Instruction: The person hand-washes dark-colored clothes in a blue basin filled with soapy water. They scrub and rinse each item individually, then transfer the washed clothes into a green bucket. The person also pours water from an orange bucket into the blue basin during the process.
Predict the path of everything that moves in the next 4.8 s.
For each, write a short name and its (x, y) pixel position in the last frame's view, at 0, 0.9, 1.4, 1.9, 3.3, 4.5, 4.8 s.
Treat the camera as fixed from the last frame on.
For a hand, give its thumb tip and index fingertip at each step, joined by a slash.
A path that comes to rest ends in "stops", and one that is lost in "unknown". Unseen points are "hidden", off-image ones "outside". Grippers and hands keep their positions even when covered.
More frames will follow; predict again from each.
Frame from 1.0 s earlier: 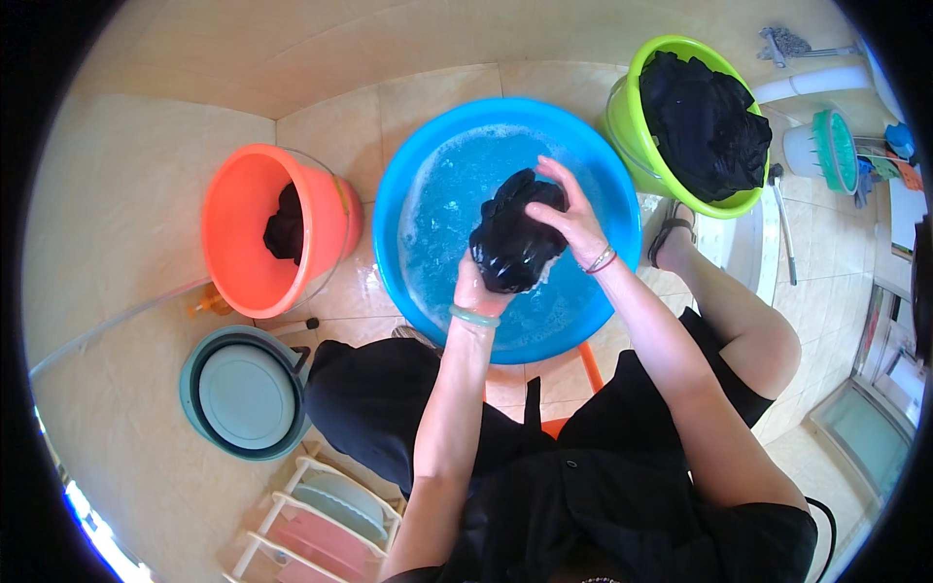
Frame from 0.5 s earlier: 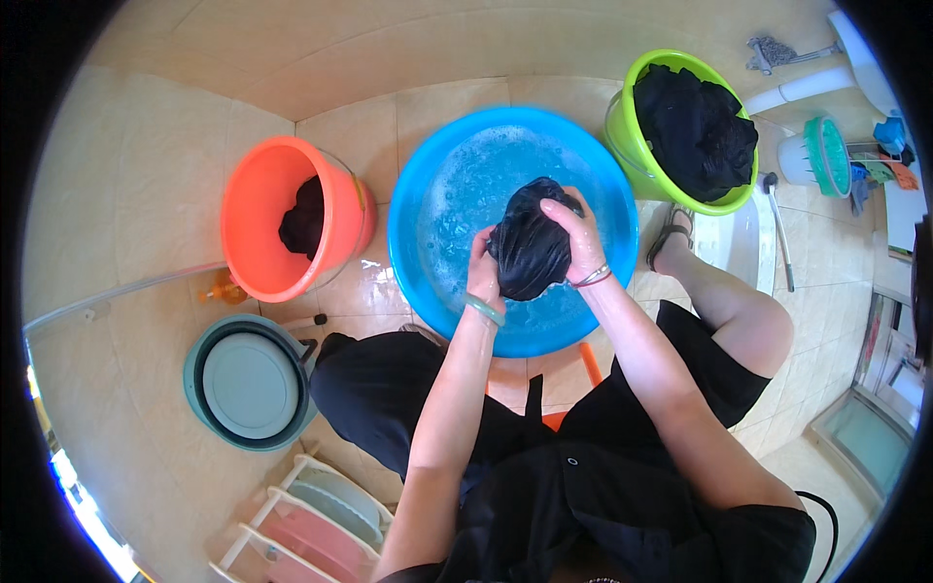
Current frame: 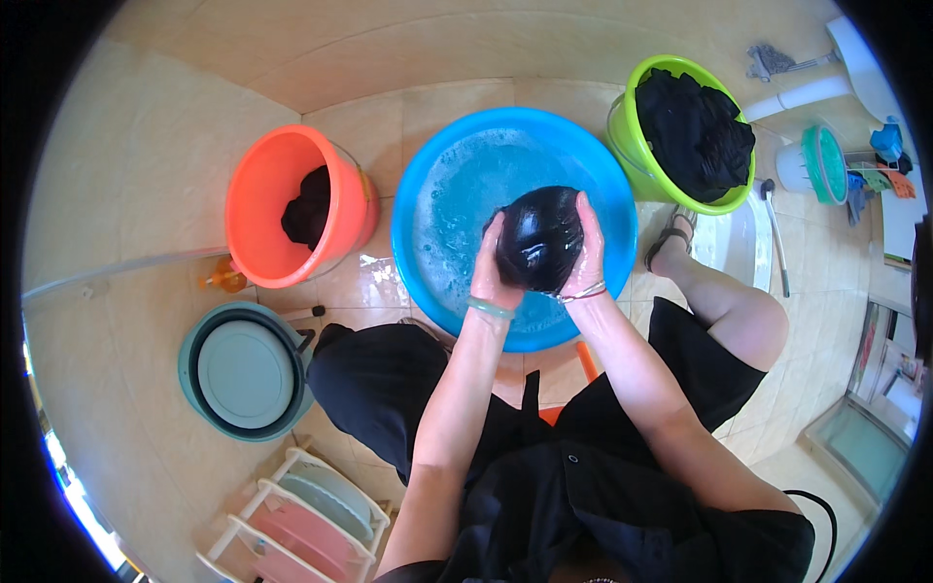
small wet black garment: (539, 239) (538, 255) (534, 283) (542, 248) hidden hidden hidden
orange plastic bucket: (297, 206) (297, 206) (297, 206) (297, 206) (297, 206) (343, 216) (352, 229)
bundle of black clothes: (308, 208) (308, 208) (308, 208) (308, 208) (308, 208) (339, 228) (401, 221)
left hand: (493, 217)/(516, 211) (577, 306)/(586, 302) (572, 334)/(580, 329) (562, 290)/(564, 284) (507, 134)/(492, 129) (317, 239)/(287, 204) (433, 260)/(389, 206)
right hand: (581, 197)/(550, 198) (512, 234)/(488, 227) (479, 268)/(493, 280) (519, 202)/(516, 225) (565, 133)/(577, 110) (438, 253)/(429, 256) (450, 266)/(437, 271)

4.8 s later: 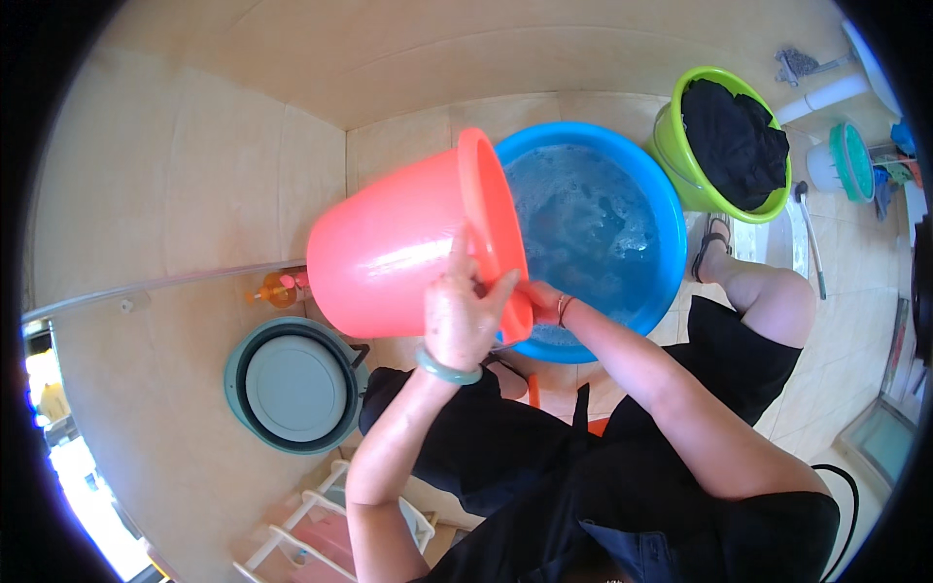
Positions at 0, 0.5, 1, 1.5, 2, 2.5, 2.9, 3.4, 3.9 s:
orange plastic bucket: (415, 245) (469, 245) (471, 239) (459, 219) (424, 226) (443, 118) (499, 81) (525, 59) (526, 58)
bundle of black clothes: (465, 237) (547, 230) (603, 227) (609, 214) (620, 228) (624, 247) stops
dark red garment: hidden hidden hidden hidden (565, 215) (582, 225) stops
left hand: (507, 276)/(462, 224) (599, 277)/(570, 227) (598, 261)/(570, 216) (449, 255)/(406, 214) (364, 240)/(339, 211) (336, 139)/(317, 122) (441, 142)/(425, 125) (475, 104)/(457, 96) (477, 100)/(460, 91)
right hand: (508, 280)/(495, 285) (546, 281)/(529, 283) (561, 274)/(548, 279) (539, 244)/(537, 216) (548, 251)/(553, 237) (564, 143)/(554, 132) (618, 73)/(613, 73) outside outside

